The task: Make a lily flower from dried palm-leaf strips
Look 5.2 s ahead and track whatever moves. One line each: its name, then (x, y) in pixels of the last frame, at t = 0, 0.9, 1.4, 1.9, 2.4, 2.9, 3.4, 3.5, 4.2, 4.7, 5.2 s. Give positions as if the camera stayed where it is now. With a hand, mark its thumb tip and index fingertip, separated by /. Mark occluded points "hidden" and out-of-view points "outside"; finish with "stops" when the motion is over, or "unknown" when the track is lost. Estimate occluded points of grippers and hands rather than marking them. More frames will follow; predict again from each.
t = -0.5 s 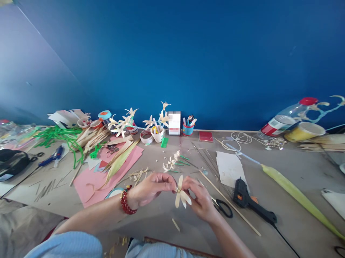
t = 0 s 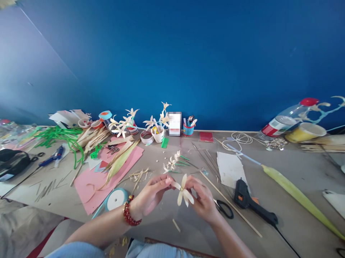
cream palm-leaf lily flower: (182, 191) (185, 181) (189, 177) (189, 177) (189, 178) (188, 182) stops
left hand: (172, 181)/(176, 188) (174, 190)/(175, 189) (187, 190)/(185, 194) (183, 188)/(182, 188) (187, 189)/(186, 193) (187, 192)/(186, 193) (186, 195)/(185, 198) (185, 197)/(185, 200) (188, 194)/(188, 194) (185, 191)/(184, 188) (184, 187)/(181, 185)
right hand: (185, 189)/(187, 196) (187, 184)/(188, 189) (189, 179)/(189, 183) (189, 180)/(188, 182) (190, 180)/(189, 182) (189, 183)/(189, 185) (187, 187)/(186, 184) (187, 188)/(186, 186) (187, 185)/(186, 188) stops

